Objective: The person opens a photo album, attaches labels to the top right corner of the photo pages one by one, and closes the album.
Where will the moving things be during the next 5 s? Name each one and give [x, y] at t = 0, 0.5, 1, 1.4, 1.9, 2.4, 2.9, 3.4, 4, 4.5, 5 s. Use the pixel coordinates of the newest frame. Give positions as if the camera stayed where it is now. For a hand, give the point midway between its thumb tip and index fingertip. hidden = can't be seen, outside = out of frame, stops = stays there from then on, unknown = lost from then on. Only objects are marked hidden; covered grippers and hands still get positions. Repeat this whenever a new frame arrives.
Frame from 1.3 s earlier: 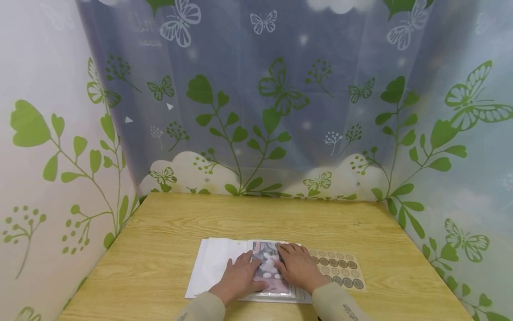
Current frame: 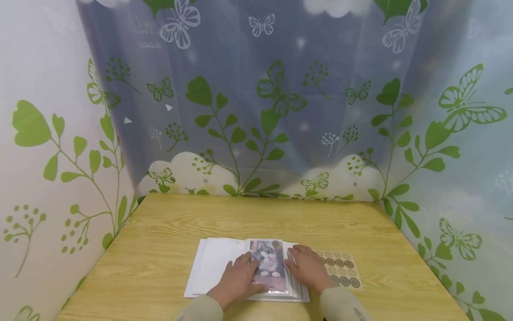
photo album page with cat photos: [268, 266] [268, 266] [268, 266] [267, 265] [267, 264] [266, 261] [265, 258] [256, 252] [242, 256] [230, 257] [223, 261]
left hand: [263, 269] [265, 271] [266, 272] [266, 270] [265, 269] [266, 271] [264, 269] [260, 265] [241, 254] [223, 260] [210, 269]

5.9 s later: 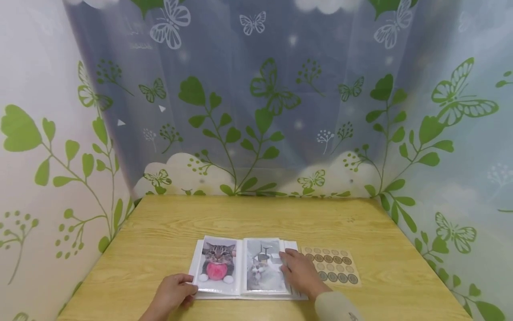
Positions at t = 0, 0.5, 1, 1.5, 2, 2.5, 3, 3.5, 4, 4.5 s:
left hand: [200, 279] [195, 273] [212, 258] [233, 248] [262, 245] [286, 246] [301, 251] [302, 255] stops
right hand: [279, 254] [279, 254] [281, 253] [289, 249] [307, 245] [330, 246] [346, 250] [350, 252] [349, 262] [349, 260]

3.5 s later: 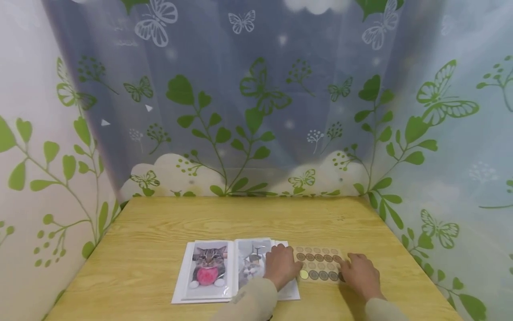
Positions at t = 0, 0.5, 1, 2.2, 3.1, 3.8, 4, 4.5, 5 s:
tan sheet of round stickers: [320, 265] [320, 265] [320, 265] [308, 241] [305, 237] [300, 247] [298, 243] [290, 239] [292, 240]
round brown label sticker: [313, 275] [313, 275] [313, 275] [313, 275] [313, 275] [313, 275] [313, 275] [296, 249] [297, 250]
left hand: [293, 255] [294, 260] [294, 257] [285, 236] [289, 245] stops
right hand: [340, 251] [339, 260] [339, 258] [329, 240] [327, 238] [321, 236] [307, 238] [293, 245] [291, 247]

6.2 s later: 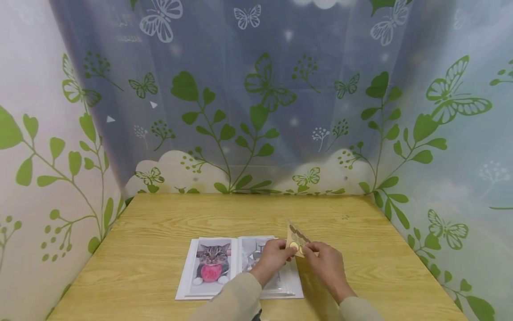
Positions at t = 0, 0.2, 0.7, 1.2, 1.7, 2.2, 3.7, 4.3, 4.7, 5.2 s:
tan sheet of round stickers: [297, 239] [297, 240] [301, 243] [305, 249] [308, 251] [309, 257] [318, 258] stops
round brown label sticker: [305, 249] [307, 249] [312, 247] [319, 246] [320, 246] [316, 246] [294, 249] [284, 250] [277, 248] [265, 243]
left hand: [294, 244] [293, 245] [288, 246] [287, 246] [291, 249] [292, 254] [249, 246] [231, 252] [221, 261] [217, 264]
right hand: [302, 244] [304, 243] [309, 243] [315, 241] [317, 241] [313, 241] [294, 243] [285, 243] [277, 242] [265, 238]

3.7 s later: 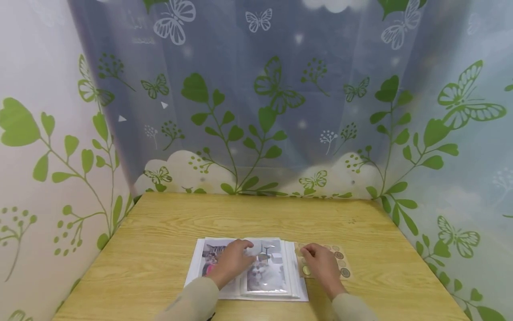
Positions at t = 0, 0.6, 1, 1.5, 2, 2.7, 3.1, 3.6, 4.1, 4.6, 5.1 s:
round brown label sticker: [300, 251] [289, 252] [283, 250] [271, 245] [258, 243] [241, 238] [241, 237] [237, 238] [236, 241] [233, 244] [232, 244]
left hand: [255, 247] [237, 252] [227, 261] [223, 264] stops
right hand: [300, 245] [290, 245] [283, 244] [271, 240] [260, 238] [243, 233] [243, 233] [239, 233] [238, 235] [235, 240] [234, 240]

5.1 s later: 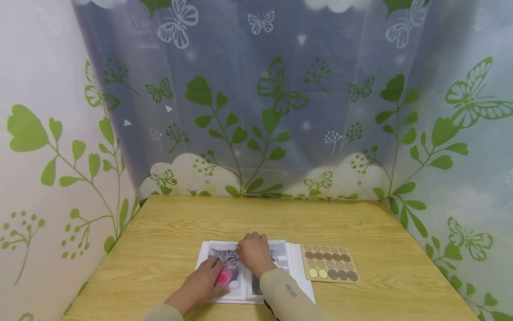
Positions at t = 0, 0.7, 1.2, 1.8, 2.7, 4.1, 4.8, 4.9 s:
right hand: [238, 243] [238, 248] [237, 251] stops

